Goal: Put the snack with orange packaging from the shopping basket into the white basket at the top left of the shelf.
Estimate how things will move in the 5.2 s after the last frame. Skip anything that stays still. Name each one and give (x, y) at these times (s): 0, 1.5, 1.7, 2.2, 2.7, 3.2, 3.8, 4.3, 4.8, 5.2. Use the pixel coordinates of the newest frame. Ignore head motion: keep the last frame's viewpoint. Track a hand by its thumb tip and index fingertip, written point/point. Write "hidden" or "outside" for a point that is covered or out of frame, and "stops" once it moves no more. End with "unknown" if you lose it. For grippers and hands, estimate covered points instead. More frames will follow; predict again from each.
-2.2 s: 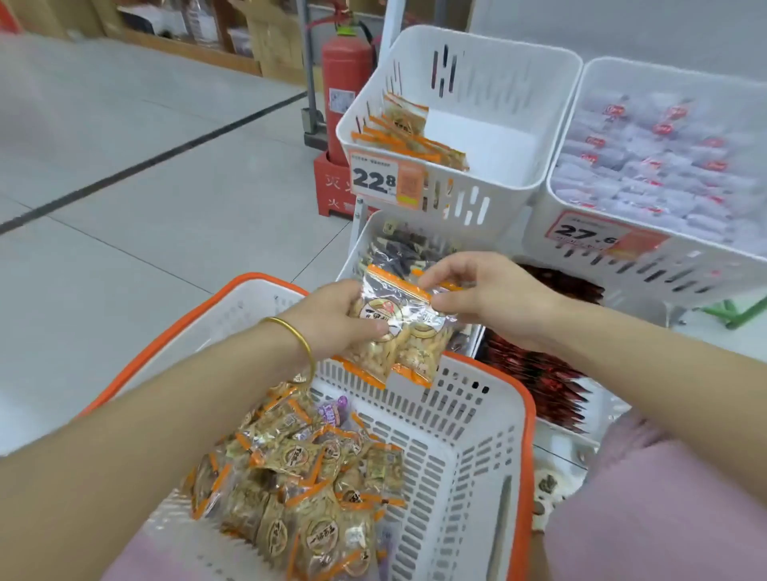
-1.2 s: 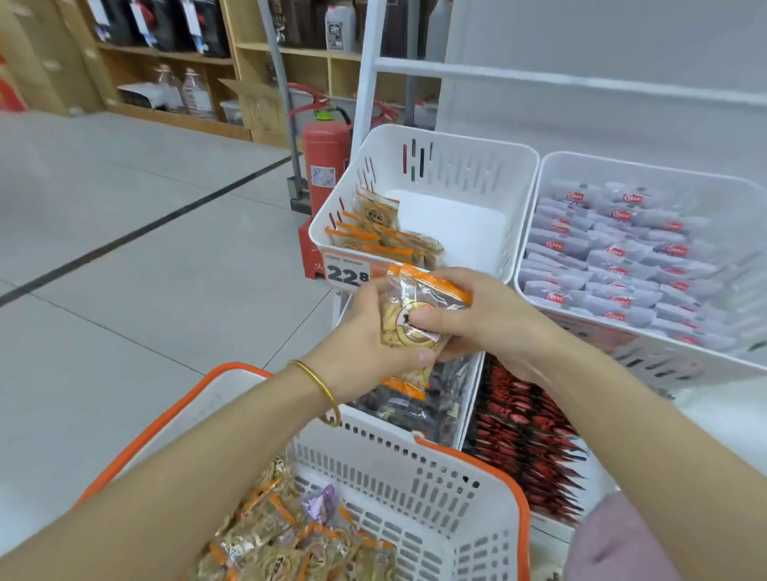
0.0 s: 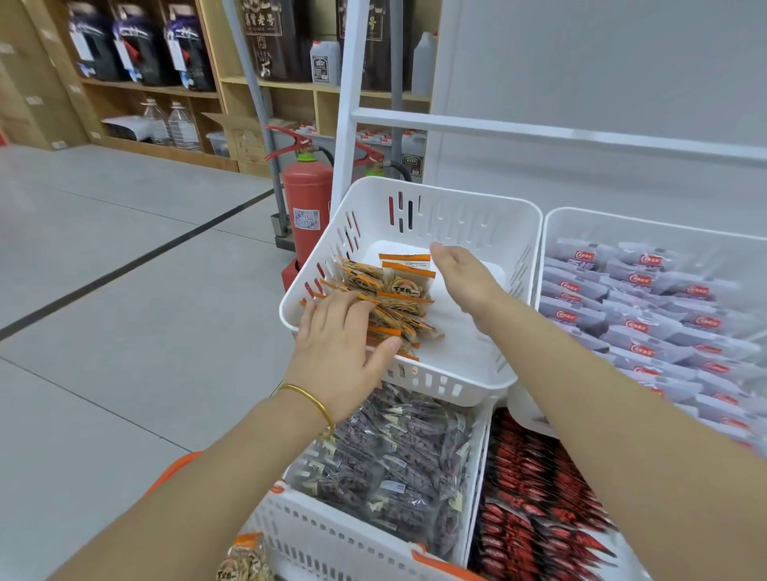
orange-edged snack packets: hidden hidden hidden outside outside outside (355, 569) (365, 573) (418, 235) (364, 254)
left hand: (395, 335)/(373, 302) outside/(235, 580) outside outside outside outside (349, 569)/(389, 529) outside/(377, 525) (391, 314)/(350, 246) (365, 296)/(362, 277)
right hand: (436, 239)/(436, 248) (299, 495)/(288, 506) outside outside outside outside/(372, 564) (378, 548)/(359, 504) (363, 573)/(372, 518) (422, 240)/(437, 208) (364, 242)/(376, 232)

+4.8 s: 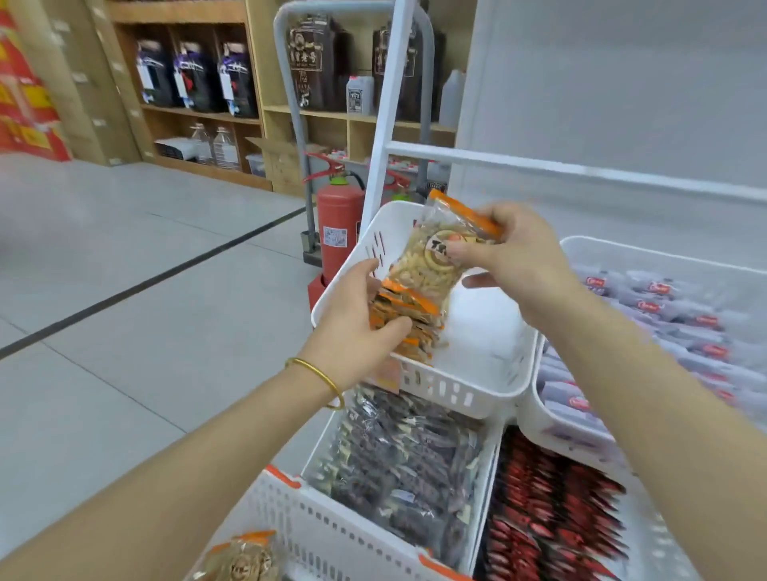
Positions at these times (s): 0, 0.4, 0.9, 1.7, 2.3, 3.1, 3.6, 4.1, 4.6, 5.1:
orange-edged snack packets: (439, 249) (389, 267) (406, 272) (424, 278) hidden hidden hidden hidden hidden hidden
left hand: (412, 316)/(380, 256) (389, 303)/(387, 287) (394, 298)/(389, 288) (390, 296)/(390, 287) (342, 401)/(345, 380) outside outside outside outside outside/(368, 564)
right hand: (442, 254)/(457, 227) (389, 256)/(401, 248) (439, 277)/(453, 270) (454, 294)/(440, 294) (465, 295)/(438, 258) outside outside outside outside (353, 562)/(368, 545)

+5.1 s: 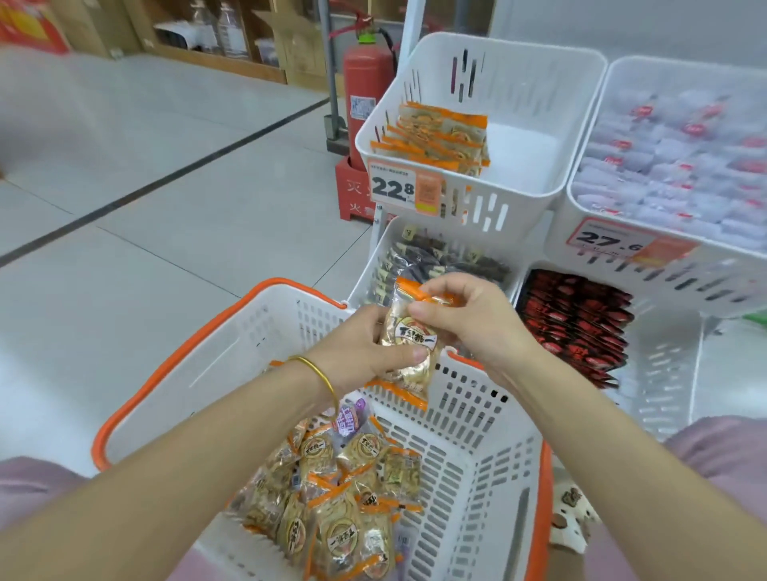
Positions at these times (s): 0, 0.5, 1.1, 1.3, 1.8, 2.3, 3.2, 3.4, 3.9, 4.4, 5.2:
orange-edged snack packets: (410, 343) (516, 38) (442, 93) (433, 88) (440, 88) (440, 88) (440, 88) (440, 88) (440, 88) (440, 88) hidden
orange-edged snack packets: hidden hidden hidden hidden hidden (271, 358) (332, 327) (370, 313) (511, 70) (478, 101) hidden
left hand: (428, 349)/(415, 321) (472, 123)/(446, 71) (448, 119)/(434, 107) (446, 122)/(433, 103) (365, 225)/(360, 212) (251, 376)/(256, 357) (341, 345)/(322, 314) (375, 314)/(365, 284) (492, 113)/(483, 95) (469, 128)/(455, 117) (283, 399)/(282, 391)
right hand: (406, 306)/(418, 295) (516, 42)/(531, 21) (441, 90)/(445, 85) (439, 94)/(440, 76) (410, 145)/(386, 107) (315, 376)/(331, 370) (332, 329)/(350, 336) (390, 301)/(390, 308) (501, 93)/(512, 78) (479, 119)/(472, 121) (351, 367)/(339, 363)

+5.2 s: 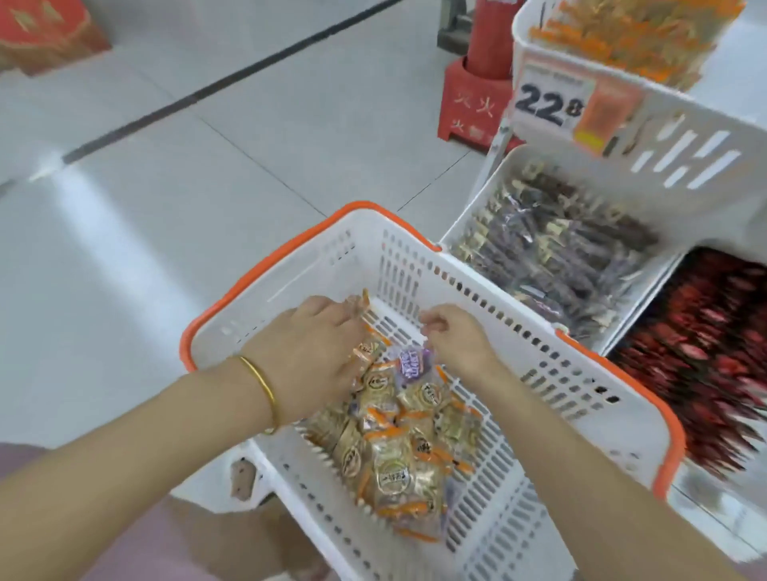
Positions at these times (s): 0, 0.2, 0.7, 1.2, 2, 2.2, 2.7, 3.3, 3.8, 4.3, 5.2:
orange-edged snack packets: hidden hidden (351, 348) (420, 331) (680, 186) outside outside hidden hidden hidden hidden
orange-edged snack packets: hidden hidden hidden hidden hidden hidden hidden hidden hidden (386, 382) (500, 308)
left hand: (362, 361)/(358, 344) (324, 396)/(319, 389) (304, 399)/(301, 402) (391, 350)/(389, 309) (694, 220)/(674, 90) outside (701, 43)/(672, 22) (606, 141)/(585, 111) (360, 378)/(370, 325) (331, 385)/(343, 338) (487, 287)/(486, 285)
right hand: (430, 327)/(418, 319) (401, 349)/(402, 333) (346, 360)/(367, 346) (434, 326)/(449, 323) (691, 196)/(709, 158) outside outside outside (436, 372)/(427, 362) (386, 382)/(422, 378) (537, 324)/(547, 312)

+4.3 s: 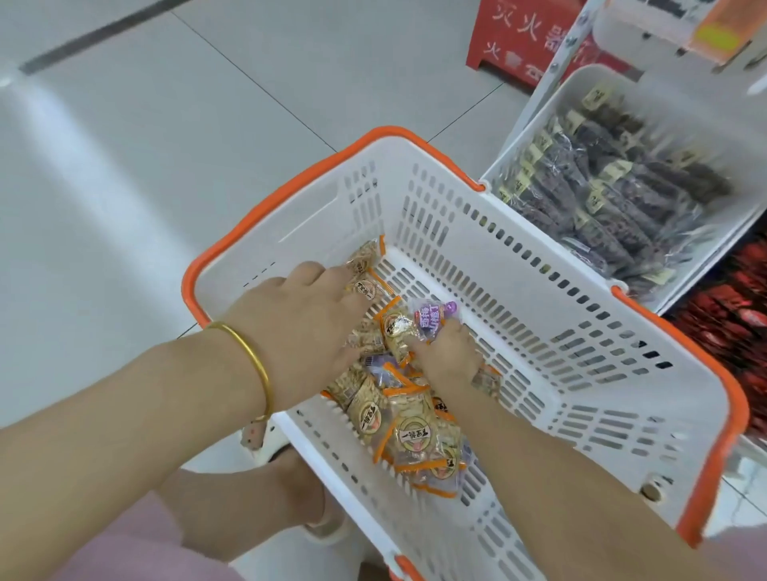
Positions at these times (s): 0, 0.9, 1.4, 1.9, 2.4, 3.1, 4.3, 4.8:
orange-edged snack packets: (405, 333) (596, 249) (744, 213) outside outside hidden hidden hidden
orange-edged snack packets: hidden hidden hidden hidden hidden hidden (427, 373) (487, 329)
left hand: (368, 334)/(379, 280) (580, 223)/(580, 219) (730, 144)/(730, 183) outside outside (611, 170)/(617, 105) (433, 366)/(439, 319) (493, 332)/(469, 272)
right hand: (406, 333)/(443, 330) (643, 271)/(662, 255) outside outside outside outside (430, 390)/(456, 400) (491, 335)/(508, 353)

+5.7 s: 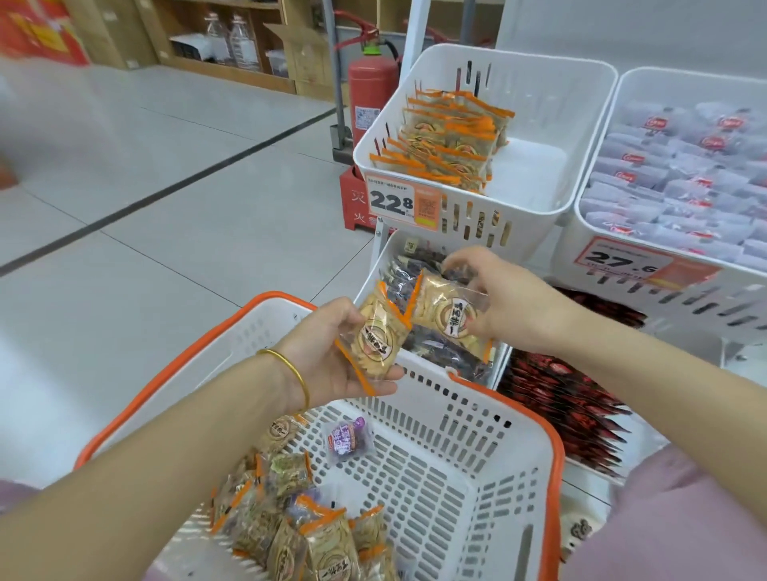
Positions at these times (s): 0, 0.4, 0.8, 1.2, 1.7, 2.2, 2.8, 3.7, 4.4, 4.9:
orange-edged snack packets: (413, 323) (424, 345) (421, 322) (429, 319) (498, 172) (490, 197) (496, 189) stops
orange-edged snack packets: hidden hidden hidden hidden hidden hidden (325, 556) (316, 564) (397, 479) (422, 318)
left hand: (369, 326)/(394, 341) (386, 340)/(389, 337) (406, 282)/(405, 303) (433, 333)/(422, 255) (467, 217)/(444, 161) (472, 222)/(464, 158) (327, 417)/(332, 360) (292, 486)/(307, 428) (417, 429)/(410, 372) (419, 323)/(401, 278)
right hand: (462, 323)/(440, 266) (440, 318)/(445, 313) (418, 280)/(430, 277) (424, 270)/(435, 245) (510, 164)/(515, 129) (498, 183)/(498, 179) (387, 358)/(368, 347) (318, 573)/(348, 543) (417, 440)/(405, 387) (426, 311)/(435, 292)

